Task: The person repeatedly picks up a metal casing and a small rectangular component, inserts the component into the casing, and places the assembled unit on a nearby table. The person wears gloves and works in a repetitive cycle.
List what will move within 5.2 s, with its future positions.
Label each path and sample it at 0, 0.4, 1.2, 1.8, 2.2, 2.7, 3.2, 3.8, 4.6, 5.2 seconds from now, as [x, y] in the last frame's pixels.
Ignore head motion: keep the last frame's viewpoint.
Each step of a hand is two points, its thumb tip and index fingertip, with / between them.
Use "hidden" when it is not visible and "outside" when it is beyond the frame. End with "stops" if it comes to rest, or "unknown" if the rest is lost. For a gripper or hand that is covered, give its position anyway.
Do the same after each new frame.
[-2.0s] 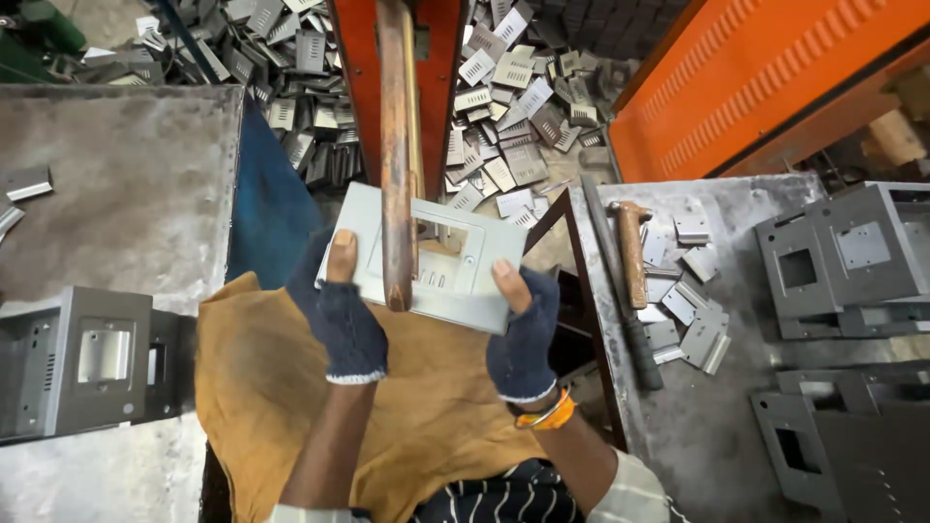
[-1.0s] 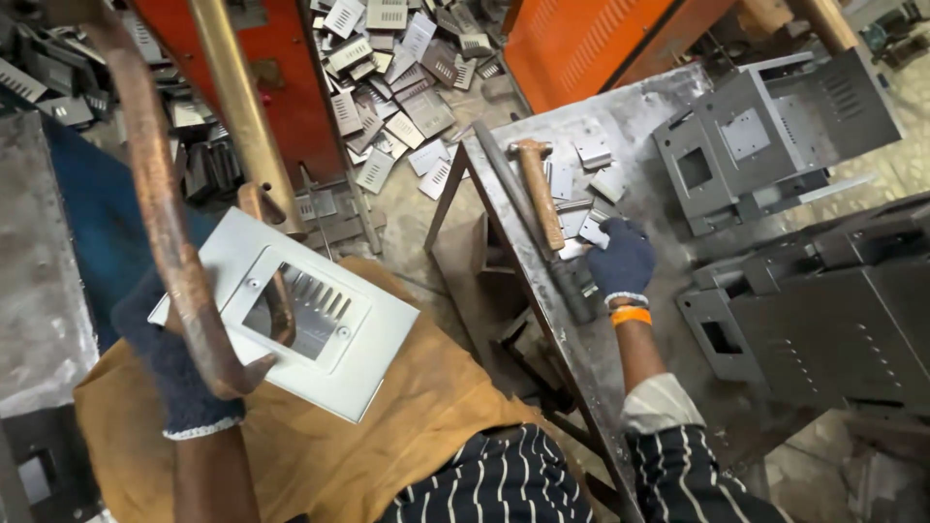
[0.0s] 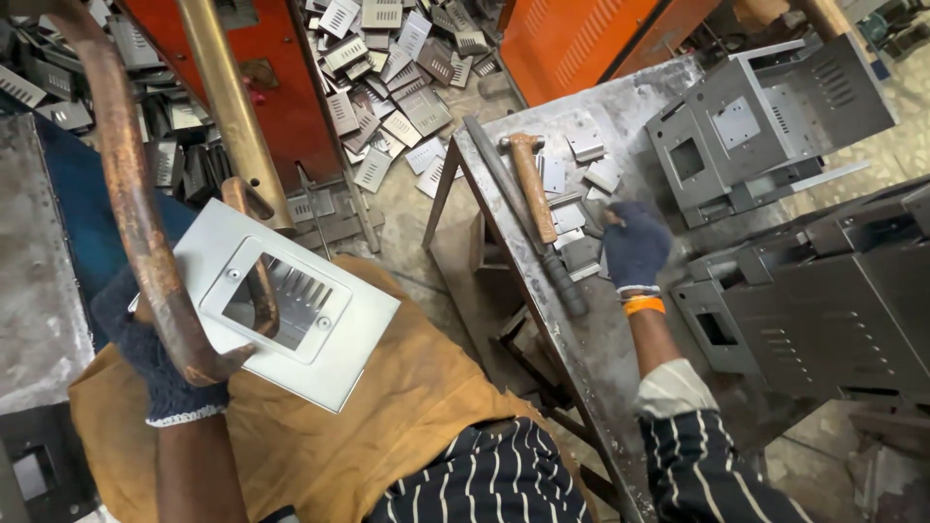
grey metal casing: [273, 302] [280, 300] [302, 315] [319, 335] [334, 333] [329, 328] [332, 326] [337, 328] [316, 287] [235, 294]
small metal bracket: [596, 214] [557, 208] [408, 272] [297, 343] [308, 338] [304, 330] [306, 330] [309, 331] [314, 291] hidden
left hand: [216, 292]/[193, 286] [222, 285]/[161, 271] [159, 259]/[184, 276] [222, 271]/[226, 279] [239, 282]/[218, 271] [212, 281]/[231, 273] [240, 277]/[219, 270] [251, 282]/[229, 269] [186, 300]/[208, 283] [232, 383]/[216, 321]
right hand: [610, 216]/[611, 214] [612, 220]/[581, 212] [419, 286]/[410, 289] [306, 348]/[290, 340] [305, 346]/[292, 331] [295, 357]/[284, 330] [298, 355]/[284, 334] [296, 362]/[281, 331] [423, 258]/[387, 260] [279, 282]/[273, 274]

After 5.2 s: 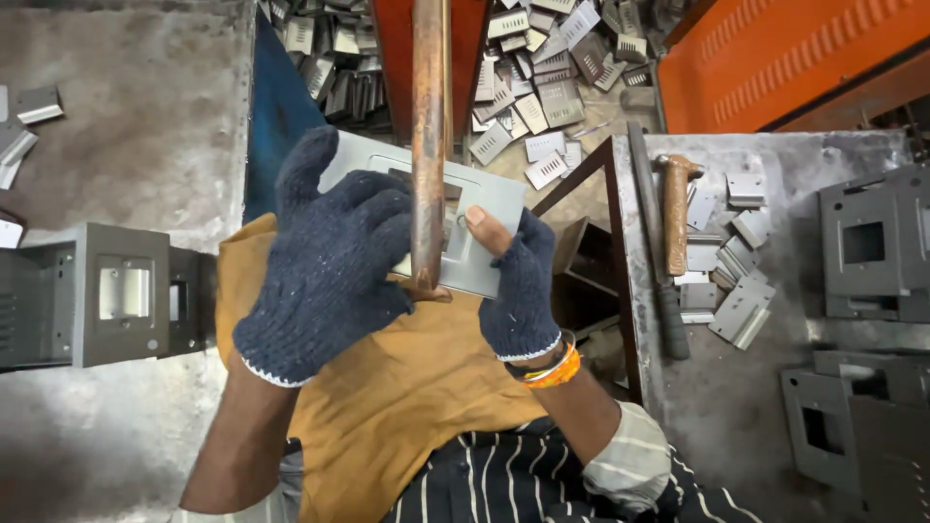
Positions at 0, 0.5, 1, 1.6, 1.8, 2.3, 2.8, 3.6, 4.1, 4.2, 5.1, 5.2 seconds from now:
grey metal casing: [436, 215] [431, 210] [441, 224] [503, 242] [485, 332] [68, 306] outside hidden hidden hidden [29, 284] [29, 284]
grey metal casing: [913, 230] [913, 230] [913, 230] [913, 230] [913, 230] [913, 230] [913, 230] [913, 230] outside outside [417, 249] [417, 243]
small metal bracket: hidden hidden [452, 229] [503, 253] [485, 332] [126, 319] outside hidden hidden hidden [11, 283] [11, 283]
left hand: [402, 293]/[421, 233] [421, 311]/[423, 222] [422, 309]/[334, 170] [394, 288]/[356, 183] [348, 283]/[398, 281] outside outside [554, 308]/[553, 308] [558, 284]/[557, 289] [556, 280]/[556, 285] [324, 187]/[354, 204] [329, 152]/[358, 183]
right hand: [478, 219]/[465, 210] [479, 216]/[472, 209] [499, 230]/[491, 217] [571, 244]/[551, 230] [547, 316]/[532, 305] [343, 393]/[335, 332] [381, 363]/[357, 361] [770, 215]/[798, 192] [882, 232]/[908, 228] [847, 235]/[882, 228] [464, 208]/[468, 213] [472, 216]/[471, 208]

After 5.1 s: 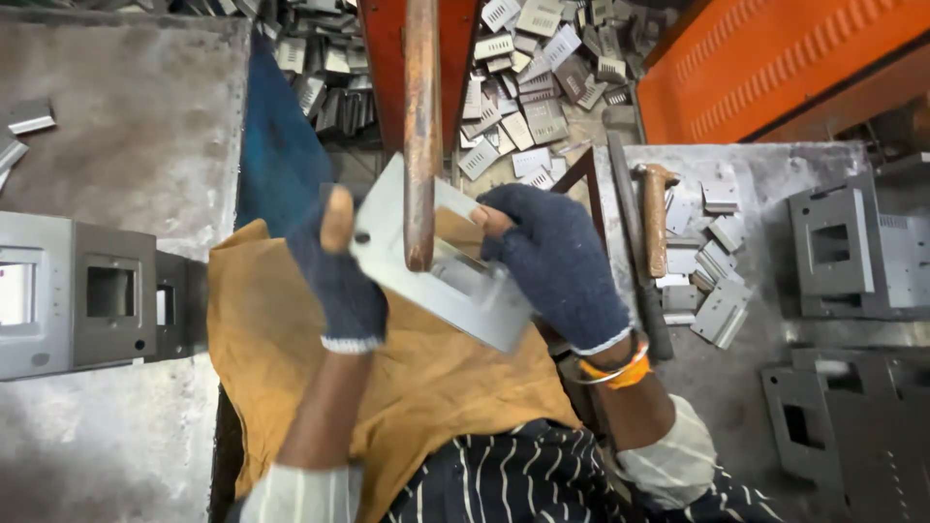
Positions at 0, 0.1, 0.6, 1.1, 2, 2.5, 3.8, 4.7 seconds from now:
grey metal casing: [443, 259] [441, 256] [481, 245] [455, 263] [449, 266] [468, 265] [487, 264] [487, 278]
small metal bracket: hidden hidden hidden [686, 247] [704, 249] [504, 232] [461, 262] [458, 277]
left hand: [339, 202]/[365, 219] [342, 169]/[369, 199] [396, 168]/[402, 173] [392, 230]/[372, 181] [390, 247]/[356, 190] [394, 162]/[388, 193] [413, 190]/[407, 176] [412, 193]/[417, 199]
right hand: [473, 223]/[476, 227] [480, 230]/[478, 223] [524, 233]/[521, 225] [680, 260]/[697, 238] [691, 258]/[722, 242] [530, 251]/[511, 244] [455, 278]/[435, 254] [453, 292]/[435, 272]

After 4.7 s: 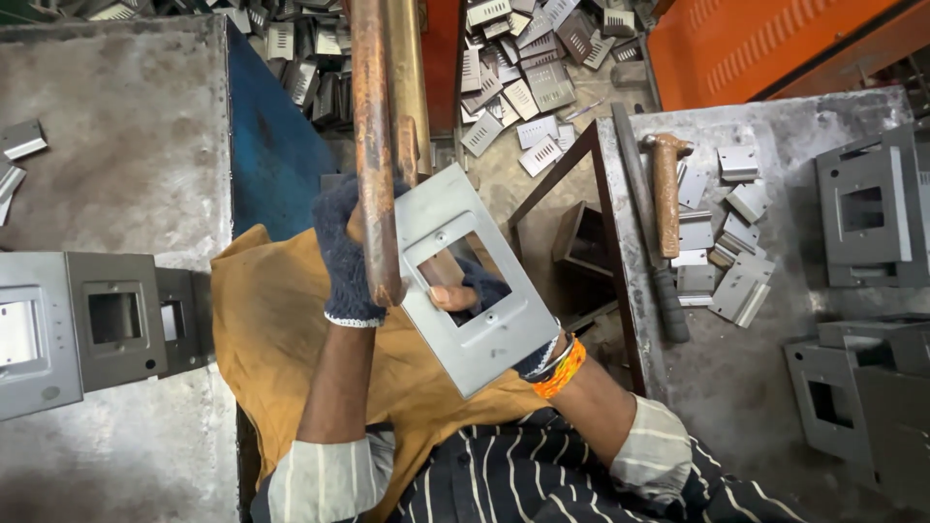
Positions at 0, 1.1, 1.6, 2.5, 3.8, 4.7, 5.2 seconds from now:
grey metal casing: [462, 279] [481, 282] [472, 265] [467, 271] [402, 206] [389, 245] [362, 292]
small metal bracket: [442, 273] [455, 279] [460, 263] [472, 264] [443, 213] [439, 221] [441, 249]
left hand: [384, 189]/[392, 194] [385, 197]/[393, 210] [383, 191]/[369, 180] [354, 220]/[386, 193] [405, 307]/[428, 242] [411, 299]/[322, 164] [413, 329]/[335, 187]
right hand: [434, 291]/[419, 268] [442, 296]/[443, 294] [529, 242]/[484, 241] [550, 261]/[519, 252] [481, 195]/[476, 218] [493, 207]/[489, 220] [506, 226]/[494, 228]

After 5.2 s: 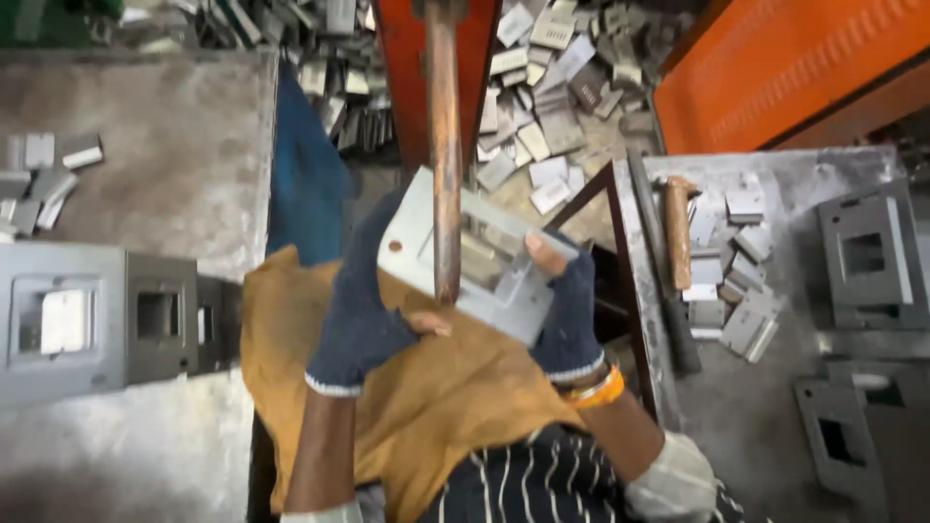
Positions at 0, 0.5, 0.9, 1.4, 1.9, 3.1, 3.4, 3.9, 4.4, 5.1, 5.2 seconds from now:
grey metal casing: [55, 323] [55, 323] [55, 323] [55, 323] [55, 323] [69, 413] outside [122, 491] hidden hidden hidden
grey metal casing: [472, 259] [493, 283] [418, 442] outside outside outside outside outside hidden hidden hidden
grey metal casing: [875, 254] [875, 254] [875, 254] [875, 254] [875, 254] [875, 254] [875, 254] [875, 254] [875, 254] outside outside
grey metal casing: [158, 317] [158, 317] [158, 317] [158, 317] [158, 317] [169, 389] [91, 494] hidden hidden hidden hidden
grey metal casing: [212, 324] [212, 324] [212, 324] [212, 324] [212, 324] [213, 384] [150, 467] hidden hidden hidden hidden
small metal bracket: [482, 256] [501, 268] [456, 363] [19, 255] outside outside hidden hidden hidden hidden hidden
left hand: [459, 325]/[394, 197] [361, 278]/[395, 235] [364, 295]/[379, 320] outside outside [170, 454]/[183, 451] outside [267, 322]/[287, 312] [653, 263]/[646, 280] [630, 243]/[634, 259] [640, 242]/[643, 258]
right hand: [540, 238]/[528, 240] [569, 249]/[546, 243] [522, 336]/[520, 343] [376, 390]/[386, 371] [319, 399]/[328, 399] [163, 316]/[166, 315] [101, 405]/[114, 397] [355, 333]/[356, 337] [783, 252]/[788, 240] [906, 218]/[914, 230] outside

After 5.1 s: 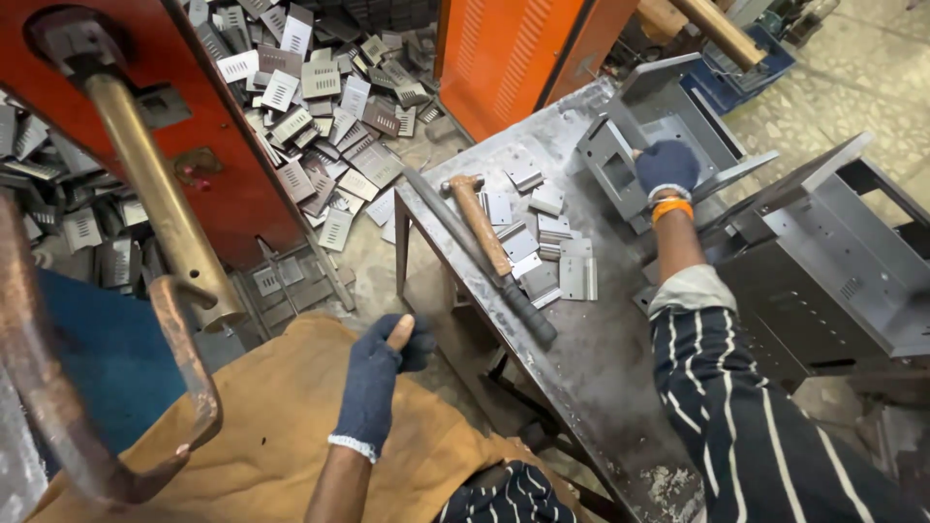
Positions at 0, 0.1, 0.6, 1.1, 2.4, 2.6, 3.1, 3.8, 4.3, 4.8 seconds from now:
grey metal casing: [671, 134] [672, 114] [566, 200] [405, 297] [267, 358] [257, 365] [223, 395] [226, 386] [241, 357] [276, 377]
small metal bracket: [578, 270] [578, 270] [578, 270] [578, 270] [578, 270] [578, 270] [572, 255] [562, 234] [601, 246] [368, 316]
left hand: [404, 322]/[422, 328] [412, 316]/[428, 323] [508, 334]/[478, 244] [359, 425]/[318, 428] [117, 365]/[133, 351] [218, 406]/[115, 353] [88, 381]/[103, 358] [179, 436]/[91, 406] [179, 384]/[155, 365] [114, 372]/[133, 379]
right hand: [640, 149]/[651, 155] [661, 132]/[668, 124] [561, 228]/[535, 191] [410, 255]/[390, 232] [303, 444]/[313, 356] [423, 288]/[427, 266] [531, 259]/[569, 229] [543, 257]/[569, 250] [605, 237]/[603, 234] [348, 321]/[340, 322]

